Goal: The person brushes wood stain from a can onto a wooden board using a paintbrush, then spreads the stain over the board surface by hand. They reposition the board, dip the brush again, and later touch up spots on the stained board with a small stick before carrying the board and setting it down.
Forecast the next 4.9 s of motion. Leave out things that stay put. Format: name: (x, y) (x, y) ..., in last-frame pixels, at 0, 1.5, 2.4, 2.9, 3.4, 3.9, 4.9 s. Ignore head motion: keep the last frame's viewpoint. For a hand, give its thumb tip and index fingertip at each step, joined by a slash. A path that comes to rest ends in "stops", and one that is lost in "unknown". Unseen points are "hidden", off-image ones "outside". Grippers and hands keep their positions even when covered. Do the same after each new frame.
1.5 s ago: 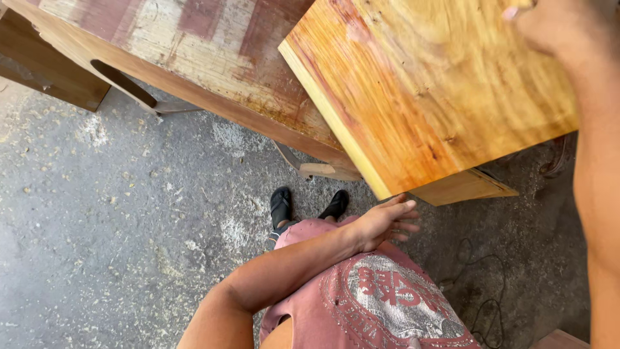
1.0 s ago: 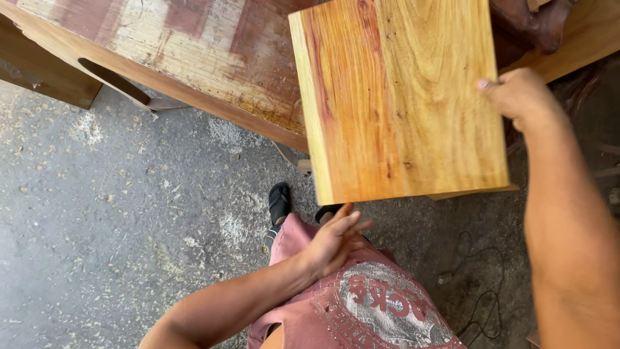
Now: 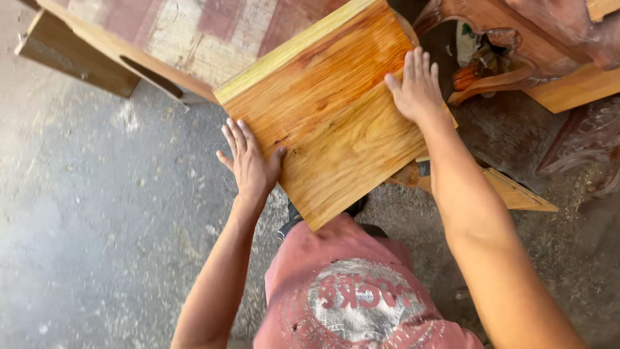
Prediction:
large golden wooden board: (334, 109) (329, 107) (329, 107) (329, 107) (329, 107) (328, 110) (315, 82)
left hand: (284, 150)/(237, 123) (279, 138)/(234, 109) (273, 143)/(230, 115) (265, 179)/(239, 167) (265, 188)/(228, 173) (286, 171)/(250, 148) (314, 119)/(281, 79)
right hand: (371, 78)/(397, 49) (374, 104)/(402, 80) (338, 61)/(368, 22) (342, 78)/(366, 41) (355, 116)/(374, 76) (376, 146)/(401, 107) (337, 157)/(349, 117)

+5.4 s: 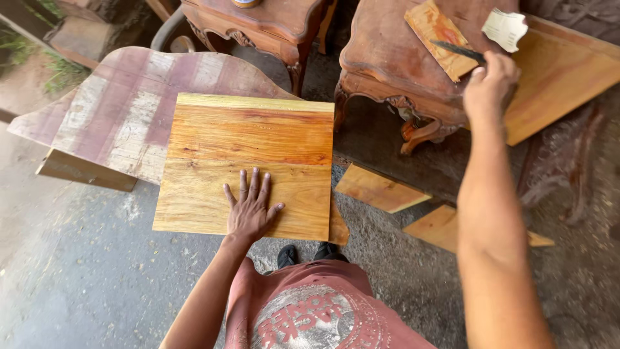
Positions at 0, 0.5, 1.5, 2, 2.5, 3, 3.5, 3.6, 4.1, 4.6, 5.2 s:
small metal knife: (463, 52) (409, 113) (319, 214) (283, 200) (276, 194) stops
small can of wood stain: (246, 3) hidden hidden hidden (256, 5) (255, 138) (244, 136) stops
round metal can lid: hidden hidden hidden hidden outside (251, 130) (240, 127) stops
blue cloth: hidden hidden hidden hidden hidden hidden hidden hidden hidden (616, 198) (515, 181)
left hand: (284, 202)/(266, 172) (273, 195)/(246, 172) (286, 227)/(290, 185) unknown

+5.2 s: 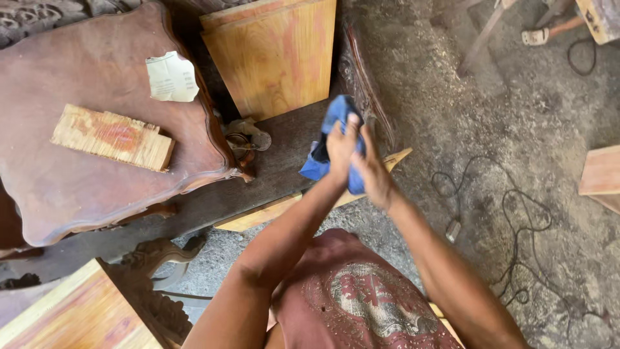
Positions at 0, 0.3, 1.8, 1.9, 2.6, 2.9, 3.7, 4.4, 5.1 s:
small metal knife: outside outside outside outside outside outside outside (194, 208) (188, 284)
blue cloth: (337, 145) (357, 131) (323, 137) stops
small stained wood scrap: (112, 138) (112, 138) (112, 138) (112, 138) (112, 138) (112, 138) (112, 138) (112, 138) (156, 308)
left hand: (353, 117)/(358, 127) (361, 134)/(381, 135) outside outside outside outside outside outside outside
right hand: (352, 156)/(358, 125) (364, 145)/(373, 126) (270, 331)/(273, 321) outside/(262, 340) outside outside outside (205, 203)/(214, 181) (222, 292)/(211, 255)

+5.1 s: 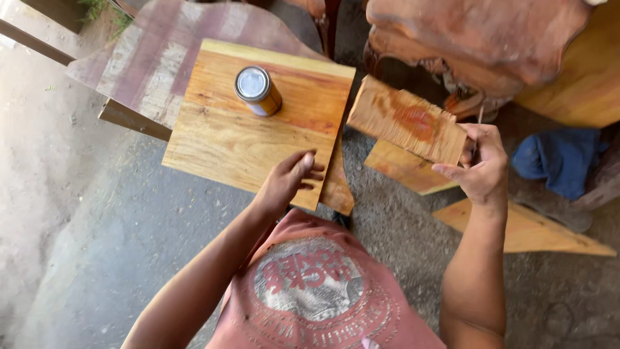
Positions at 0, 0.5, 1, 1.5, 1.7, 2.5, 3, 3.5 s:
small metal knife: (480, 121) (466, 174) (386, 195) (418, 208) (423, 199) (447, 214) (427, 216) (336, 213)
small can of wood stain: (259, 91) (259, 91) (259, 91) (259, 91) (259, 91) (259, 91) (261, 92) (238, 142)
round metal can lid: (252, 82) (252, 82) (252, 82) (252, 82) (252, 82) (252, 82) (254, 83) (220, 136)
small stained wood scrap: (407, 121) (392, 144) (388, 153) (413, 141) (399, 139) (457, 24) hidden hidden
left hand: (306, 159)/(316, 155) (352, 175)/(356, 176) (349, 184)/(350, 189) (351, 184)/(357, 177) (350, 179)/(356, 177) (444, 7)/(433, 53) (258, 105)/(241, 54) (230, 161)/(235, 122)
right hand: (433, 164)/(459, 131) (449, 190)/(470, 170) (384, 210)/(386, 198) (413, 216)/(408, 207) (422, 202)/(416, 195) (446, 228)/(447, 224) (427, 232)/(429, 228) (348, 232)/(354, 224)

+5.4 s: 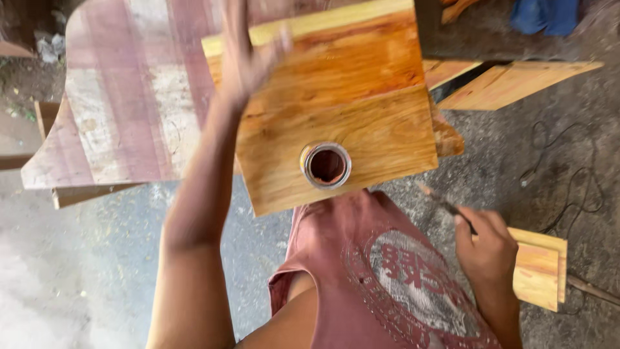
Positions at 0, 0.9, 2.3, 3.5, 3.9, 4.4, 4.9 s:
small metal knife: (446, 205) hidden (370, 181) (367, 178) (371, 175) (366, 174) (358, 202)
small can of wood stain: (325, 166) (332, 186) (282, 179) (286, 174) (286, 174) (286, 174) (291, 179)
left hand: (300, 39)/outside (339, 200)/(321, 167) (288, 198)/(265, 155) (293, 197)/(276, 151) (292, 197)/(274, 151) (293, 196)/(273, 151) (291, 200)/(280, 152)
right hand: (460, 217)/(463, 205) (350, 188)/(351, 186) (377, 201)/(378, 188) (373, 191)/(372, 178) (376, 187)/(376, 175) (368, 188)/(366, 174) (366, 220)/(363, 199)

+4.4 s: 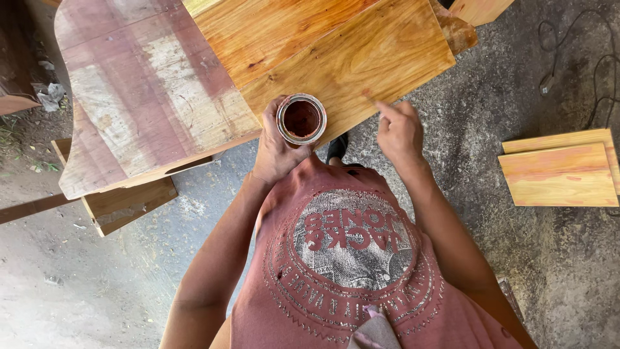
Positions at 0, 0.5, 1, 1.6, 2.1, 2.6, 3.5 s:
small metal knife: (380, 106) (382, 125) (349, 106) (307, 82) (310, 69) (287, 82) (285, 70)
small can of wood stain: (301, 120) (307, 122) (335, 129) (165, 83) (168, 90) stops
left hand: (314, 142)/(282, 99) (314, 147)/(289, 94) (330, 148)/(329, 99) (195, 82)/(129, 79) (200, 86)/(133, 82) (200, 88)/(131, 89) (197, 87)/(134, 89)
right hand: (386, 119)/(381, 106) (395, 140)/(385, 119) (346, 137)/(345, 128) (330, 84)/(315, 75) (328, 74)/(311, 65) (309, 88)/(293, 79) (305, 71)/(292, 68)

